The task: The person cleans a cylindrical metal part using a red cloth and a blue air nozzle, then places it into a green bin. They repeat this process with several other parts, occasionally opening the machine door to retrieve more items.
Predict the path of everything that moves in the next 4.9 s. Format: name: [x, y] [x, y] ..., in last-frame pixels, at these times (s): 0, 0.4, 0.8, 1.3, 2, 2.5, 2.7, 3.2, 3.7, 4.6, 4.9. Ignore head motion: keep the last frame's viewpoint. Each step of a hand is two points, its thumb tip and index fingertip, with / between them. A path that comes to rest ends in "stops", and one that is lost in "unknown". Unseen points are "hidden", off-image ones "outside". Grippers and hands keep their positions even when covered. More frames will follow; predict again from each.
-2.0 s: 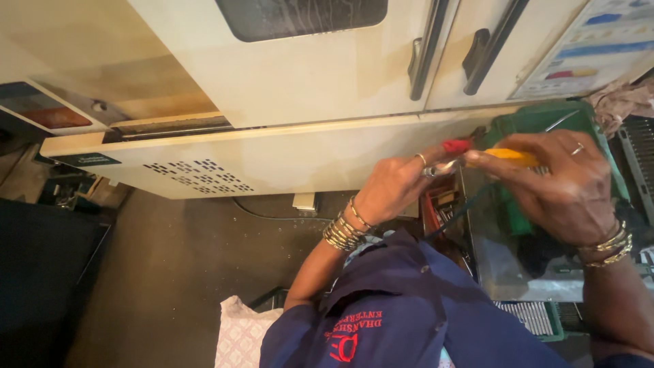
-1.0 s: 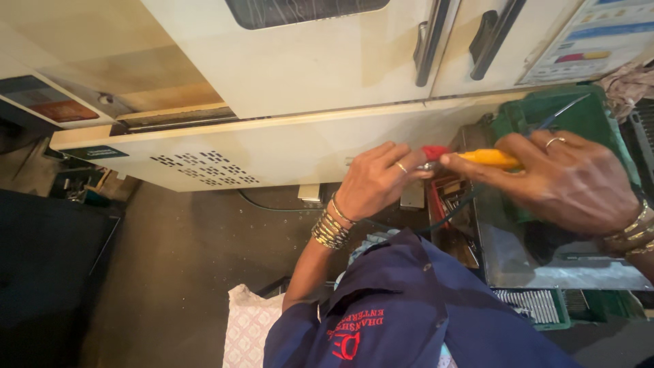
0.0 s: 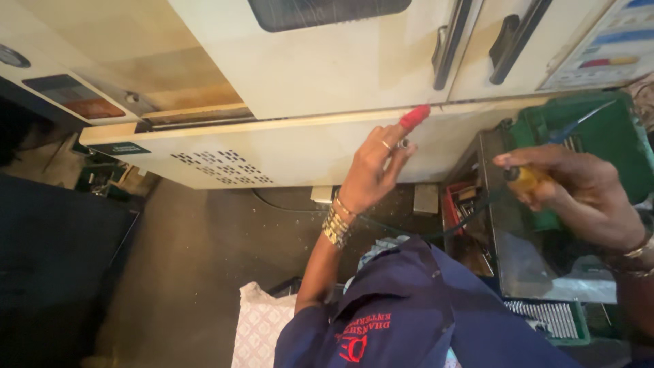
yellow-handled deburring tool: [523, 180] [496, 160] [474, 144] [485, 164] [500, 193] [469, 186] [498, 191] [510, 194] [518, 201] [578, 162] [571, 169]
cylindrical metal part: [403, 144] [411, 161] [415, 159] [410, 162] [408, 145] [417, 158] [433, 163] [441, 167] [443, 165] [454, 166] [450, 162]
left hand: [410, 151]/[408, 122] [426, 168]/[426, 143] [427, 166]/[428, 139] [418, 166]/[419, 147] [414, 149]/[412, 129] [430, 158]/[437, 135] [453, 166]/[457, 155] [458, 175]/[468, 163] [460, 176]/[463, 158] [466, 177]/[471, 155] [459, 170]/[457, 151]
right hand: [516, 186]/[490, 162] [478, 178]/[460, 150] [471, 167]/[449, 148] [452, 182]/[440, 157] [472, 214]/[457, 194] [442, 181]/[439, 143] [464, 179]/[463, 150] [471, 193]/[477, 148] [496, 200]/[494, 168] [524, 177]/[487, 153] [511, 171]/[484, 146]

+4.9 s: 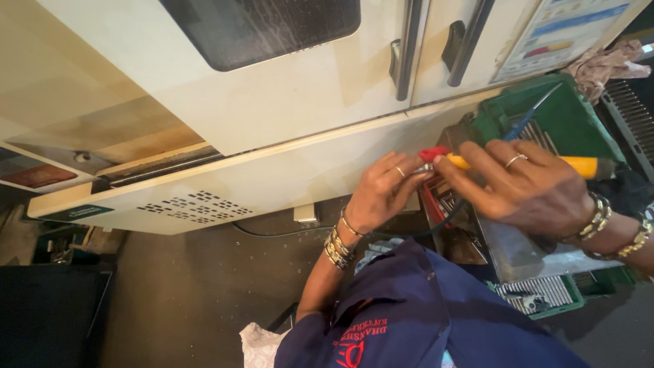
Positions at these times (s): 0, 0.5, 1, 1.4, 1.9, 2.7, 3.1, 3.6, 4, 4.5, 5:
yellow-handled deburring tool: [526, 165] [522, 158] [519, 151] [519, 145] [506, 172] [494, 176] [520, 145] [525, 167] [502, 166] [519, 148] [540, 127]
cylindrical metal part: [417, 171] [400, 166] [409, 173] [412, 173] [385, 171] [410, 164] [416, 165] [385, 166] [407, 163] [411, 165] [414, 167]
left hand: [426, 177]/[421, 159] [421, 176]/[417, 162] [423, 183]/[423, 157] [427, 181]/[430, 160] [411, 175]/[410, 167] [421, 170]/[418, 155] [422, 171]/[421, 156] [407, 168]/[410, 157] [407, 164]/[407, 152] [417, 171]/[413, 148] [423, 173]/[416, 157]
right hand: [473, 172]/[444, 153] [469, 203]/[452, 193] [486, 172]/[451, 157] [481, 167]/[439, 156] [456, 197]/[441, 178] [469, 184]/[462, 159] [486, 168]/[442, 150] [461, 179]/[444, 157] [468, 186]/[448, 170] [483, 177]/[443, 156] [488, 167]/[441, 152]

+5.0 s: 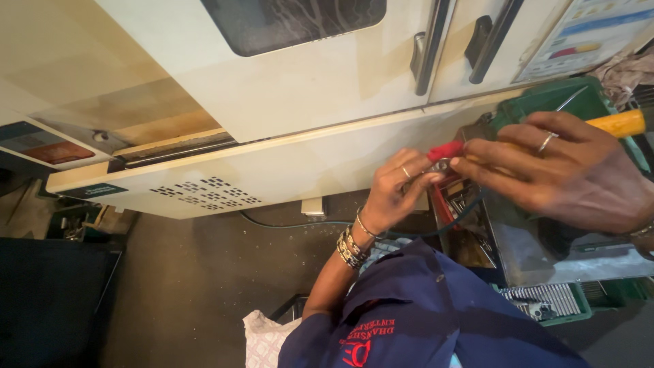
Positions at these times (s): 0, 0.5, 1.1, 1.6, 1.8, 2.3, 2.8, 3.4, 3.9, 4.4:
yellow-handled deburring tool: [567, 137] [571, 126] [570, 126] [558, 149] [562, 145] [499, 190] [573, 143] [552, 144] [496, 188] [477, 192]
cylindrical metal part: [430, 170] [424, 175] [430, 174] [431, 173] [427, 176] [411, 164] [413, 170] [422, 172] [398, 165] [404, 175]
left hand: [439, 177]/[434, 160] [438, 179]/[435, 165] [437, 177]/[446, 164] [436, 181]/[431, 164] [434, 183]/[426, 170] [416, 169]/[413, 152] [427, 172]/[421, 147] [431, 176]/[423, 158] [406, 169]/[398, 152] [418, 176]/[416, 155]
right hand: [509, 175]/[460, 157] [508, 171]/[466, 147] [505, 178]/[463, 158] [489, 181]/[465, 159] [491, 184]/[459, 163] [483, 219]/[457, 204] [508, 186]/[469, 165] [476, 167]/[452, 155] [484, 216]/[468, 202] [472, 202]/[457, 186]

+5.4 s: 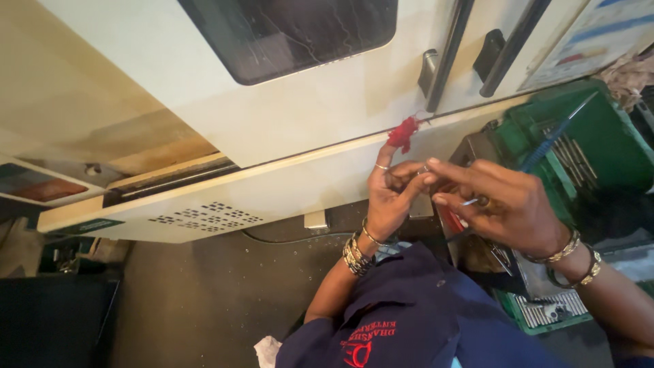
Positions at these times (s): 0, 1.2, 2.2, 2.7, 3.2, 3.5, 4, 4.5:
yellow-handled deburring tool: [472, 200] [546, 235] [546, 235] [546, 235] [546, 235] [546, 235] [546, 235] hidden
cylindrical metal part: [412, 176] [483, 148] [604, 166] [640, 171] [652, 166] outside hidden hidden
cream sliding machine door with window: [322, 94] [322, 94] [324, 73] [327, 59] [233, 80] [215, 76] [150, 126] [101, 124]
left hand: [428, 177]/[403, 130] [488, 156]/[489, 118] [326, 38]/[285, 55] [341, 26]/[337, 44] [266, 48]/[248, 59] [236, 54]/[188, 49] [188, 96]/[166, 79] [190, 86]/[165, 77]
right hand: [443, 204]/[433, 156] [536, 247]/[556, 249] [648, 166]/[643, 169] [651, 163]/outside outside outside [508, 131]/[488, 134] [337, 27]/[325, 40]

